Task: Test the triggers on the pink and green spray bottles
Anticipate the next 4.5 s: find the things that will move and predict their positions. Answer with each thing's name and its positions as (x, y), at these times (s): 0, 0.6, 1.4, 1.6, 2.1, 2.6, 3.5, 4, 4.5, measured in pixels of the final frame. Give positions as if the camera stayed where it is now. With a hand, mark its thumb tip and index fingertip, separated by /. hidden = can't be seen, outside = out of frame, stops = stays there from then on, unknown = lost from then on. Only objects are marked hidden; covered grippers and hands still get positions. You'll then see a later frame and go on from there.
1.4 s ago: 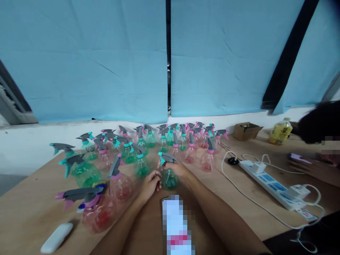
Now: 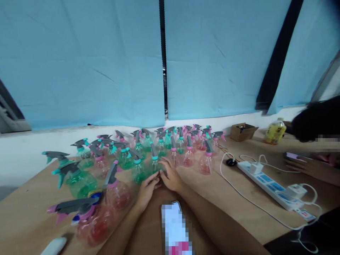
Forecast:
pink spray bottle: (174, 156) (174, 154) (172, 174) (169, 178) (168, 179) (169, 178) (168, 179) (167, 178) (176, 163)
left hand: (159, 178)/(159, 172) (158, 177)/(159, 170) (158, 177)/(159, 172) (158, 177)/(159, 174) (156, 177)/(156, 179) stops
right hand: (163, 171)/(160, 162) (173, 160)/(169, 150) (167, 168)/(163, 163) (163, 174)/(160, 172) (163, 173)/(159, 172) (162, 173)/(158, 171) (162, 173)/(158, 172) (161, 170)/(159, 170) (172, 164)/(176, 152)

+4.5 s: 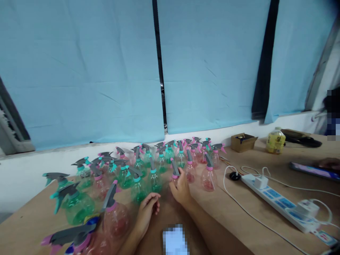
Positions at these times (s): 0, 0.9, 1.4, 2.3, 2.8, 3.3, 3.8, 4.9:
pink spray bottle: (176, 181) (173, 176) (175, 173) stops
pink spray bottle: (190, 169) (190, 169) (190, 169) (189, 173) (181, 192) (180, 198) stops
right hand: (174, 181)/(177, 168) (172, 181)/(175, 169) (179, 178)/(182, 168) (184, 171)/(191, 163) (174, 182)/(170, 175) (174, 189)/(169, 189) stops

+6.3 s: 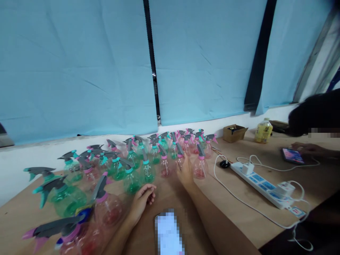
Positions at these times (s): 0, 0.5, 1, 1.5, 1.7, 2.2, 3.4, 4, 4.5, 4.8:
pink spray bottle: (200, 165) (200, 165) (201, 163) (189, 179) (177, 187) (171, 192) (168, 189) (170, 187) (188, 175) (196, 170)
right hand: (178, 163)/(183, 153) (181, 168)/(187, 153) (197, 161)/(205, 149) (184, 168)/(186, 159) (172, 177)/(169, 174) (164, 183)/(161, 182) (163, 181)/(160, 181) (164, 177)/(161, 175) (185, 166)/(182, 166) (193, 160)/(193, 159)

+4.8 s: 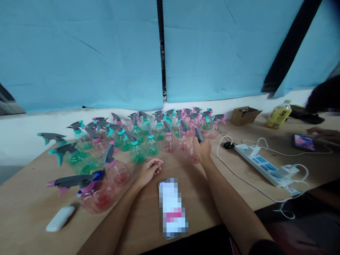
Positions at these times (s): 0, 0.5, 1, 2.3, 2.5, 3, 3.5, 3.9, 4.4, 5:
pink spray bottle: (93, 195) (93, 195) (93, 195) (93, 195) (93, 195) (93, 195) (108, 196) (158, 167) (172, 160) (171, 161)
left hand: (161, 163)/(162, 164) (161, 163)/(162, 164) (161, 163)/(162, 164) (162, 169)/(164, 170) (162, 170)/(164, 172) (92, 174)/(90, 170) (105, 173)/(93, 187) (162, 156)/(153, 160) (167, 144)/(166, 139) (151, 157)/(149, 163)
right hand: (196, 138)/(195, 137) (196, 142)/(201, 133) (196, 141)/(205, 131) (166, 165)/(162, 166) (164, 166)/(161, 166) (165, 167)/(161, 165) (164, 166)/(161, 165) (164, 163)/(161, 147) (167, 156)/(164, 153) (167, 156)/(162, 152)

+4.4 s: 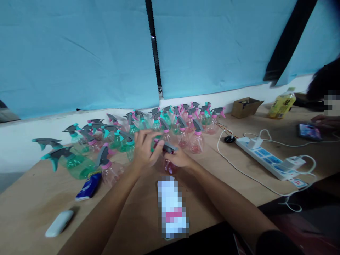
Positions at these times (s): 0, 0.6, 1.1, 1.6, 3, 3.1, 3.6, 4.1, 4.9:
pink spray bottle: (169, 159) (169, 159) (168, 159) (168, 159) (165, 159) (163, 158) (148, 164) (134, 179) (127, 179)
left hand: (162, 143)/(161, 137) (148, 156)/(147, 163) (149, 157)/(148, 164) (149, 158)/(148, 164) (144, 160)/(149, 168) (147, 164)/(150, 171) (162, 183)/(163, 190) (166, 187)/(169, 192) (147, 162)/(145, 159)
right hand: (164, 155)/(161, 152) (164, 154)/(159, 151) (163, 154)/(160, 154) (163, 154)/(158, 153) (163, 151)/(161, 153) (162, 152)/(160, 151) (151, 163)/(147, 155) (148, 163)/(139, 167) (163, 147)/(149, 158)

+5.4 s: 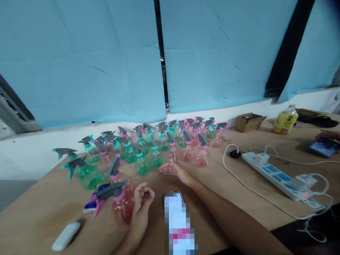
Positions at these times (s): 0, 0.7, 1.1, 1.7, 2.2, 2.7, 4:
pink spray bottle: (123, 203) (101, 207) (97, 206) stops
pink spray bottle: (117, 178) (117, 178) (117, 178) (130, 176) (174, 162) (180, 164) (180, 168)
left hand: (151, 192)/(146, 186) (132, 199)/(127, 192) (126, 192)/(118, 179) (131, 173)/(128, 171) (168, 162)/(166, 159) (162, 163)/(163, 163) (165, 167)/(166, 169)
right hand: (173, 158)/(160, 169) (172, 159)/(160, 172) (171, 160)/(160, 172) (165, 166)/(159, 172) (166, 170)/(176, 146) (176, 163)/(174, 146) (172, 162)/(170, 160)

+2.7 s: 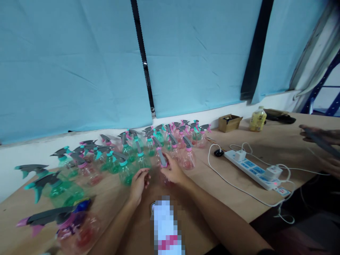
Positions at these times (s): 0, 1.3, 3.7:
pink spray bottle: (165, 171) (164, 174) (99, 193)
left hand: (149, 170)/(150, 170) (152, 175)/(153, 176) (156, 175)/(158, 176)
right hand: (163, 169)/(160, 152) (158, 169)/(156, 167) (91, 182)/(96, 181)

